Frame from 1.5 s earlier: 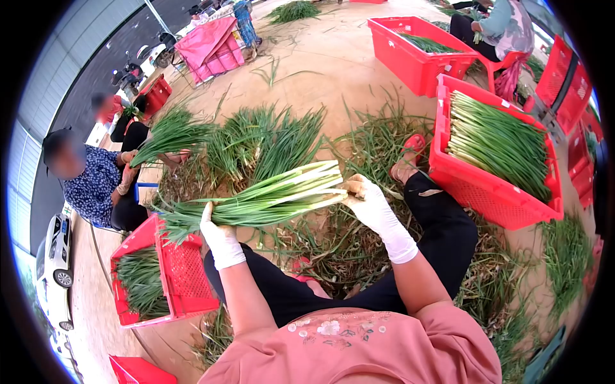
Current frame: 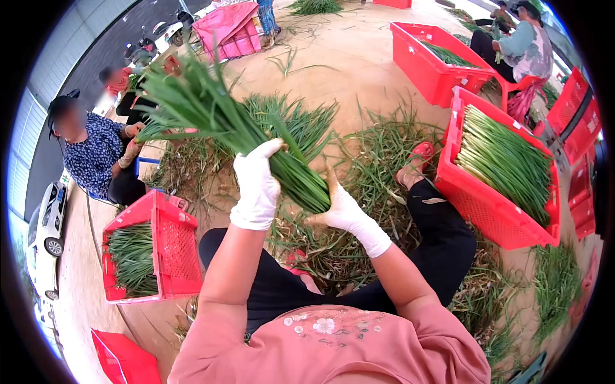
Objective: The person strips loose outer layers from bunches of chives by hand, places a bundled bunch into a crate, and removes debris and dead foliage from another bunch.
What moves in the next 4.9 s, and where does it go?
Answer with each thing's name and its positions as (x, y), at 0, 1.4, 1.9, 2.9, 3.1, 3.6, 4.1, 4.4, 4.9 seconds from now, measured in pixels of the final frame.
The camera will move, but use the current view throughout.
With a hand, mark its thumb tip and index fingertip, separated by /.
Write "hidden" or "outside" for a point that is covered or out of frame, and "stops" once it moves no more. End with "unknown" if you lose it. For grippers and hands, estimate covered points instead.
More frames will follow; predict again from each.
bunch of cleaned chives: (248, 139) (347, 181) (359, 184) (390, 164) (385, 167) (345, 179) (342, 203) (342, 197) (340, 195)
left hand: (274, 142)/(267, 137) (311, 201)/(309, 196) (322, 216)/(323, 211) (325, 260)/(320, 255) (332, 228)/(312, 204) (346, 236)/(345, 226) (340, 236)/(344, 239) (341, 249)/(331, 240) (321, 194)/(342, 204)
right hand: (305, 222)/(326, 167) (337, 211)/(326, 203) (347, 201)/(340, 199) (378, 185)/(372, 173) (375, 189)/(367, 178) (340, 207)/(331, 205) (336, 227)/(333, 234) (332, 230)/(328, 235) (349, 224)/(335, 218)

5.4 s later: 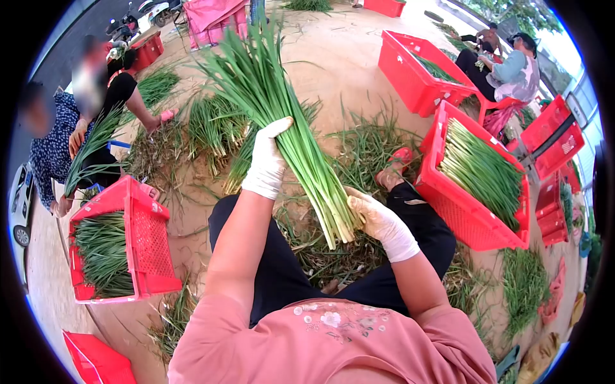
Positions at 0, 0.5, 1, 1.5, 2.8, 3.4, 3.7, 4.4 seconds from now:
bunch of cleaned chives: (286, 134) (243, 146) (250, 144) (273, 158) (234, 155) (241, 159) (239, 158) (241, 150)
left hand: (286, 120)/(295, 117) (228, 132)/(235, 127) (244, 137)/(251, 129) (257, 134)/(260, 128) (212, 143)/(216, 125) (217, 141)/(223, 131) (220, 139)/(225, 131) (238, 138)/(240, 132)
right hand: (351, 199)/(336, 189) (334, 191)/(341, 178) (338, 188)/(340, 177) (351, 195)/(359, 181) (320, 195)/(321, 182) (372, 185)/(370, 198) (322, 213)/(325, 204) (345, 201)/(349, 202)

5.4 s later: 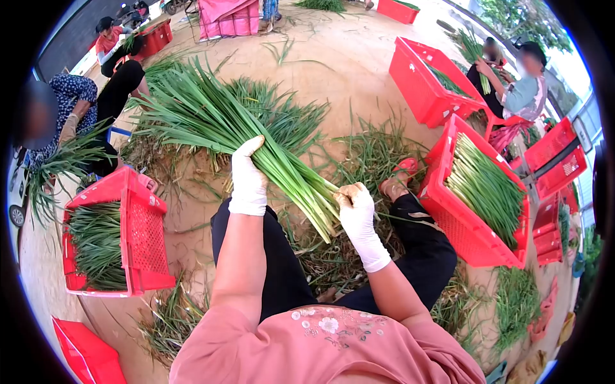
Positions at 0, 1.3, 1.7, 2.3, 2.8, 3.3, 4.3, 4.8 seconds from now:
bunch of cleaned chives: (255, 149) (336, 183) (330, 166) (357, 165) (350, 163) (325, 157) (316, 158) (290, 159)
left hand: (258, 139)/(262, 135) (336, 185)/(354, 185) (340, 192)/(347, 173) (360, 213)/(365, 193) (358, 208)/(356, 192) (330, 202)/(330, 189) (282, 198)/(285, 179) (240, 184)/(252, 156)
right hand: (339, 198)/(342, 195) (347, 241)/(338, 236) (341, 262)/(330, 254) (408, 127)/(411, 128) (365, 163)/(367, 161) (408, 172)/(405, 166) (417, 150)/(423, 139) (443, 141)/(440, 139)

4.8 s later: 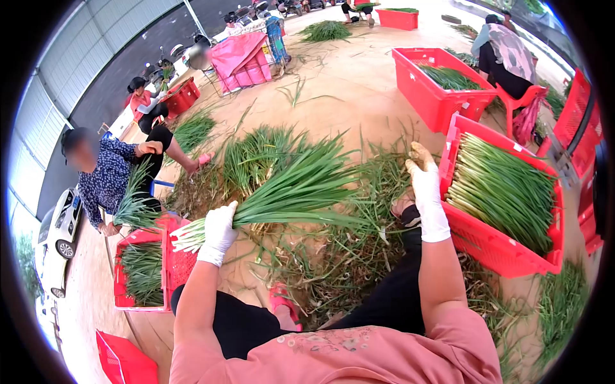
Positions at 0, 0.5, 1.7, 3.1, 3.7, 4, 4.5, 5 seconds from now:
bunch of cleaned chives: (269, 202) (224, 226) (123, 292) hidden hidden hidden hidden hidden
bunch of untrimmed chives: (300, 156) (300, 156) (300, 156) (295, 190) (303, 214) (317, 228) (268, 190) (275, 206)
left hand: (233, 224)/(236, 203) (203, 231)/(204, 215) (127, 284)/(125, 288) (274, 226)/(262, 216) (293, 253)/(302, 253) (301, 277)/(310, 266) (280, 211)/(266, 197) (287, 232)/(276, 220)
right hand: (409, 154)/(407, 152) (283, 241)/(274, 182) (350, 276)/(353, 274) (318, 252)/(322, 252) (330, 218)/(319, 227) (315, 233)/(304, 235) (280, 246)/(278, 220) (281, 261)/(279, 240)

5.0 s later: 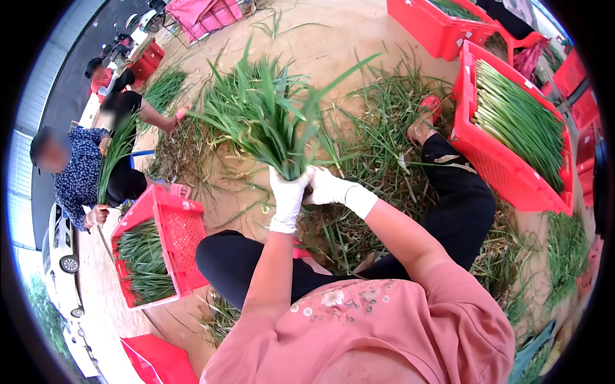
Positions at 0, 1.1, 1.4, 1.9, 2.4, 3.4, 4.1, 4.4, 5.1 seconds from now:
bunch of untrimmed chives: (277, 144) (240, 189) (241, 187) (229, 184) (239, 180) (236, 200) (232, 210) (235, 213) (224, 217)
left hand: (311, 170)/(292, 158) (191, 190)/(193, 190) (189, 188)/(192, 185) (178, 197)/(180, 196) (181, 195)/(182, 194) (191, 196)/(193, 189) (204, 215)/(194, 203) (205, 214)/(200, 203) (184, 219)/(181, 213)
right hand: (306, 208)/(297, 181) (332, 165)/(328, 163) (356, 149)/(350, 148) (456, 128)/(458, 121) (309, 155)/(323, 154) (333, 154)/(334, 140) (325, 165)/(324, 168) (347, 161)/(348, 170) (364, 157)/(364, 155)

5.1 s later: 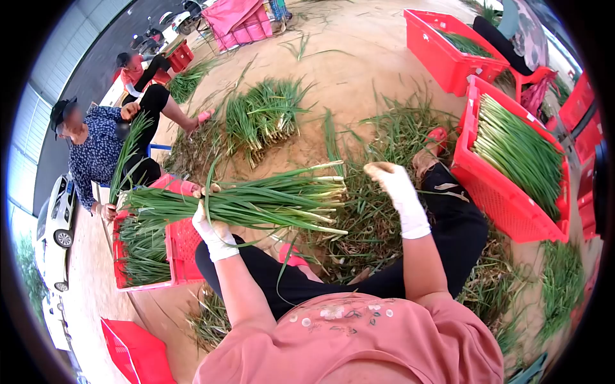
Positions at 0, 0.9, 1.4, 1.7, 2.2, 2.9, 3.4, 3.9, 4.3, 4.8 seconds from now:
bunch of untrimmed chives: (237, 204) (248, 205) (237, 212) (238, 207) (241, 206) (241, 205) (250, 205) (244, 205) (240, 199) (243, 197)
left hand: (200, 200)/(199, 195) (221, 209)/(215, 197) (208, 217)/(201, 208) (207, 215)/(200, 205) (213, 212)/(207, 202) (217, 210)/(210, 199) (230, 205)/(224, 194) (213, 208)/(209, 197) (213, 204)/(207, 194) (225, 197)/(218, 184)
right hand: (368, 169)/(368, 169) (353, 181)/(355, 179) (424, 154)/(418, 167) (340, 188)/(338, 182) (339, 193)/(338, 186) (335, 187)/(343, 189) (383, 175)/(375, 173) (347, 187)/(347, 184) (355, 180)/(354, 181) (348, 190)/(347, 188)

